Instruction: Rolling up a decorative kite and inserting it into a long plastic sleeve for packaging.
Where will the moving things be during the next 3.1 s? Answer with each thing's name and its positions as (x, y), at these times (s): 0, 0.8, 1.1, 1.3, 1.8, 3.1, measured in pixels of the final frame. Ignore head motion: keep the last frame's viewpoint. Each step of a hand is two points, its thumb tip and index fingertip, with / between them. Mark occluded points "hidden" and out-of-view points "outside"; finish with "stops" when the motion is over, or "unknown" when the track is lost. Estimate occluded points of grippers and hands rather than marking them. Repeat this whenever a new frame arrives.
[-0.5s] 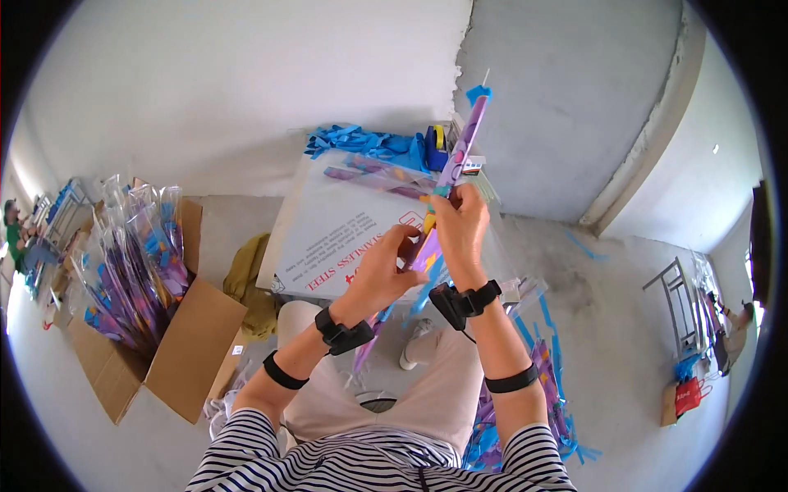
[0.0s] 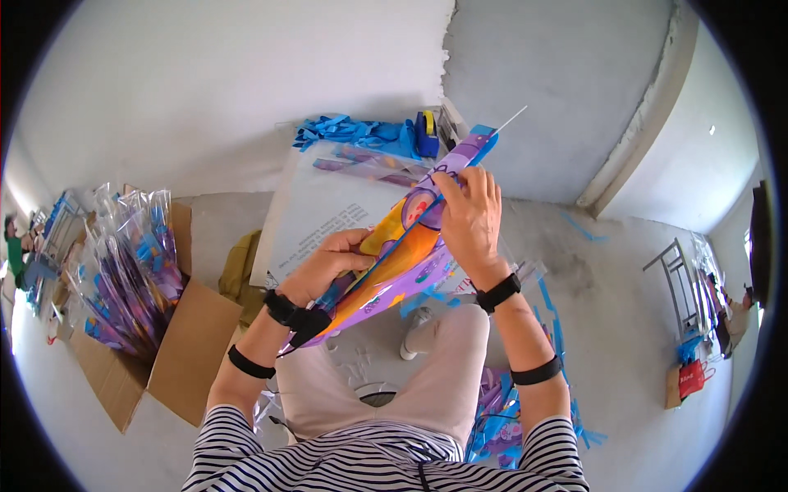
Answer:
purple cartoon kite with blue ribbons: (396, 246) (375, 256) (365, 254) (376, 257) (427, 226) (405, 233)
left hand: (372, 263)/(385, 244) (332, 233)/(332, 226) (318, 229)/(317, 223) (324, 243)/(326, 228) (267, 221)/(255, 193) (280, 209)/(279, 210)
right hand: (452, 201)/(440, 180) (485, 206)/(485, 193) (481, 212)/(480, 198) (493, 210)/(498, 206) (572, 210)/(574, 214) (578, 202)/(577, 199)

